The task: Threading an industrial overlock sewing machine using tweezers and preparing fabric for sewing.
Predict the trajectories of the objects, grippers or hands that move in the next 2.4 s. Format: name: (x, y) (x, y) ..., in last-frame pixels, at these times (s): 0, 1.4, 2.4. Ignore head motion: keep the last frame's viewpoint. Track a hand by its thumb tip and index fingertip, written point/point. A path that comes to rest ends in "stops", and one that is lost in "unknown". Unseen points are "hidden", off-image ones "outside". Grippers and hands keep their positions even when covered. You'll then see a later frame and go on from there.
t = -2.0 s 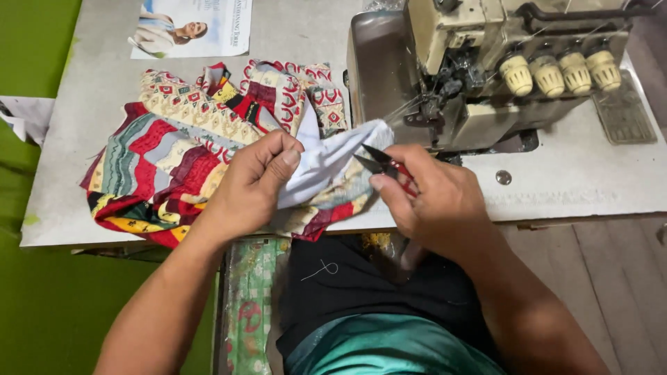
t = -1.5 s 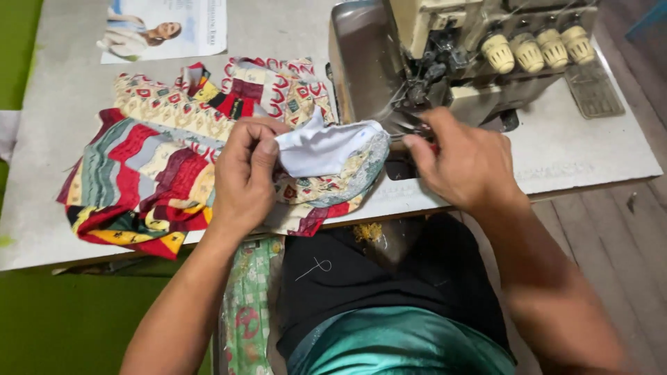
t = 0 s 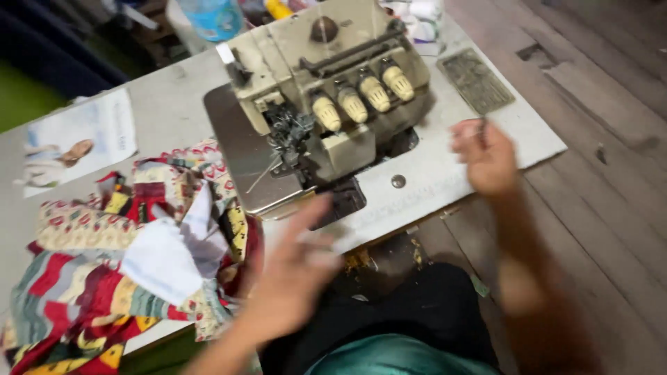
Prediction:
red thread snips: (482, 130) (487, 136) (463, 106)
left hand: (320, 251)/(315, 202) (308, 255)/(310, 251) (291, 242)/(295, 240)
right hand: (468, 127)/(454, 135) (479, 135)/(487, 127) (446, 111)/(462, 98)

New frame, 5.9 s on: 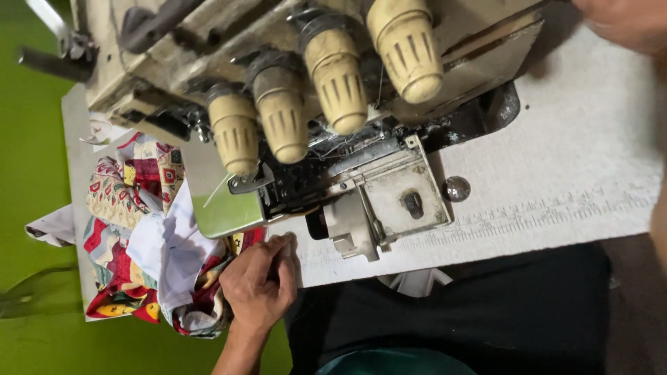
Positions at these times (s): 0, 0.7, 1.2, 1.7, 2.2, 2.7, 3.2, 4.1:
white sewing machine thread: hidden hidden hidden hidden (276, 152) (290, 180) (293, 210) outside
left hand: (285, 244)/(285, 243) (286, 248)/(287, 245) (273, 259)/(280, 254) (273, 264)/(277, 256) (274, 266)/(281, 254) (276, 268)/(281, 255) (276, 264)/(282, 255) (325, 347)/(353, 346)

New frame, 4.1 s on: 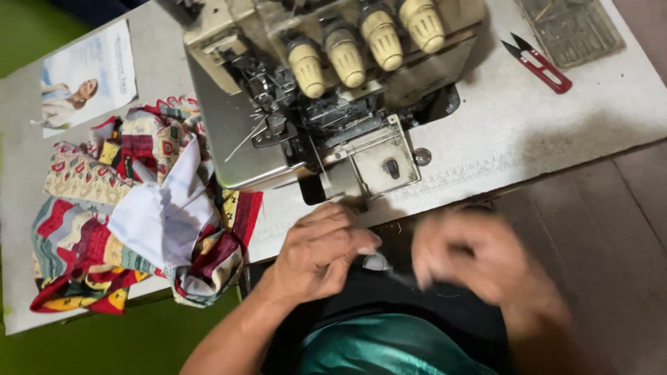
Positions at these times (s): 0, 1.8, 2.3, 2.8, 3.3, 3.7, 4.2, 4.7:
white sewing machine thread: (396, 275) (356, 251) (348, 196) (378, 214) (431, 301) (417, 299) (482, 240) (486, 214)
left hand: (359, 240)/(375, 244) (331, 256)/(350, 255) (369, 277)/(397, 276) (367, 216)/(382, 193) (400, 298)/(413, 301) outside (407, 225)/(424, 209) (388, 213)/(388, 211)
right hand: (429, 251)/(427, 263) (497, 132)/(507, 168) (395, 209)/(376, 198) (386, 216)/(389, 234) (460, 314)/(454, 316) (386, 255)/(369, 242) (540, 275)/(522, 279) (609, 241)/(590, 242)

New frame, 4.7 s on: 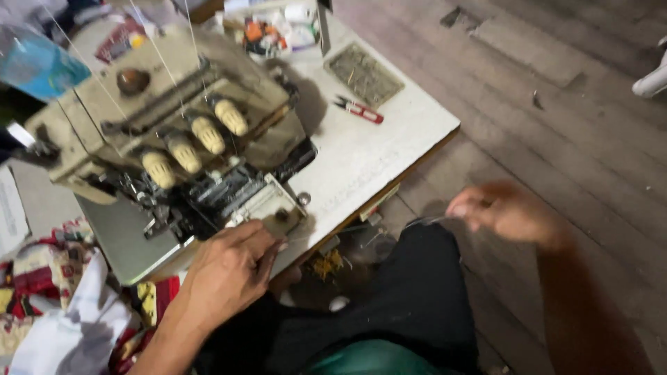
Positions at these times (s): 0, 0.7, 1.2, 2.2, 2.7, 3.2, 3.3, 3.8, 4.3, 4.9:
red thread snips: (360, 110) (350, 105) (346, 187) (372, 120) (381, 96) stops
small white thread spool: (298, 15) (298, 15) (298, 15) (298, 15) (298, 3) outside outside (346, 39) (354, 27) (325, 18)
white sewing machine thread: (365, 224) (328, 255) (331, 244) hidden hidden hidden hidden hidden hidden hidden
left hand: (280, 250)/(282, 248) (269, 267)/(267, 271) (257, 238)/(267, 238) (290, 232)/(301, 232) unknown
right hand: (460, 211)/(454, 217) (348, 111)/(357, 98) (353, 188)/(342, 192) (361, 101)/(360, 86) (307, 9)/outside outside outside (378, 36)/(352, 45) (448, 46)/(443, 54) (417, 50)/(411, 60)

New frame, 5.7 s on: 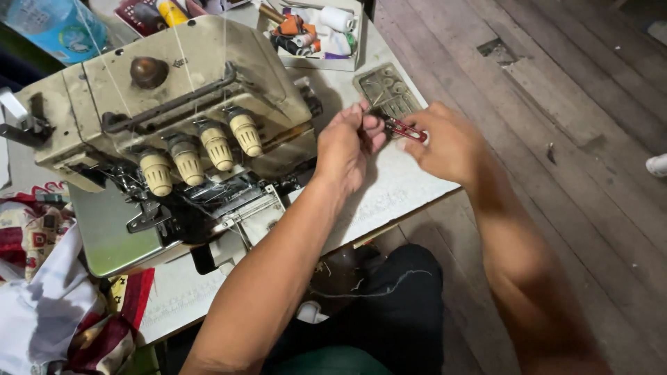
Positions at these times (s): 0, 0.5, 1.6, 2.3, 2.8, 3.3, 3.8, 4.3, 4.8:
red thread snips: (403, 129) (420, 115) (363, 117) (364, 61) (361, 61) (369, 66) (372, 61) (382, 107) (382, 107)
length of white spool thread: (363, 102) (360, 140) (351, 145) (353, 144) (351, 145) (355, 147) (354, 149) (342, 206) (296, 296)
left hand: (355, 108)/(366, 104) (350, 145)/(359, 145) (346, 148)/(354, 149) (347, 150)/(354, 153) (347, 151)/(355, 153) (347, 151)/(355, 154) (347, 152)/(355, 155) (334, 213)/(344, 217) (256, 312)/(265, 316)
right hand: (406, 137)/(406, 123) (436, 130)/(414, 108) (368, 130)/(375, 119) (368, 70)/(377, 62) (365, 68)/(376, 67) (371, 74)/(382, 69) (374, 71)/(378, 73) (339, 212)/(324, 184) (339, 277)/(346, 282)

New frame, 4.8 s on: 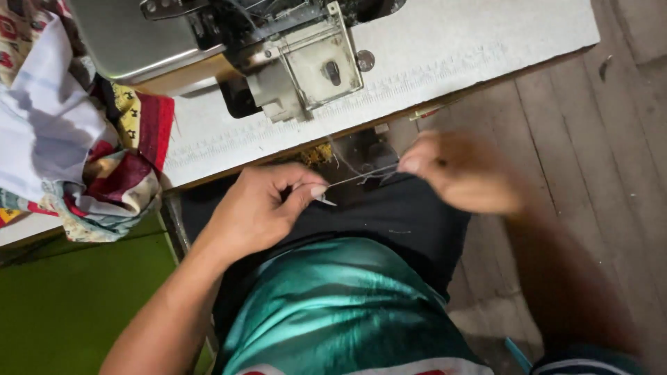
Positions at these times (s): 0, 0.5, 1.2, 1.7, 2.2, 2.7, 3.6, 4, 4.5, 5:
white sewing machine thread: (349, 165) (346, 170) (271, 130) (324, 141) (337, 112) (354, 67) (362, 59) (331, 59) (317, 60) (306, 57)
left hand: (318, 187)/(326, 193) (350, 222)/(350, 226) (270, 192)/(285, 193) (311, 189)/(334, 185) (312, 133)/(328, 143) (273, 63)/(316, 84) (333, 53)/(328, 73) (330, 49)/(338, 50) (307, 57)/(314, 80) (302, 46)/(313, 68)
right hand: (412, 161)/(411, 170) (404, 157)/(384, 159) (268, 87)/(285, 105) (331, 124)/(321, 142) (364, 105)/(356, 120) (409, 84)/(392, 47) (423, 59)/(408, 76) (352, 74)/(338, 103) outside (309, 69)/(311, 64)

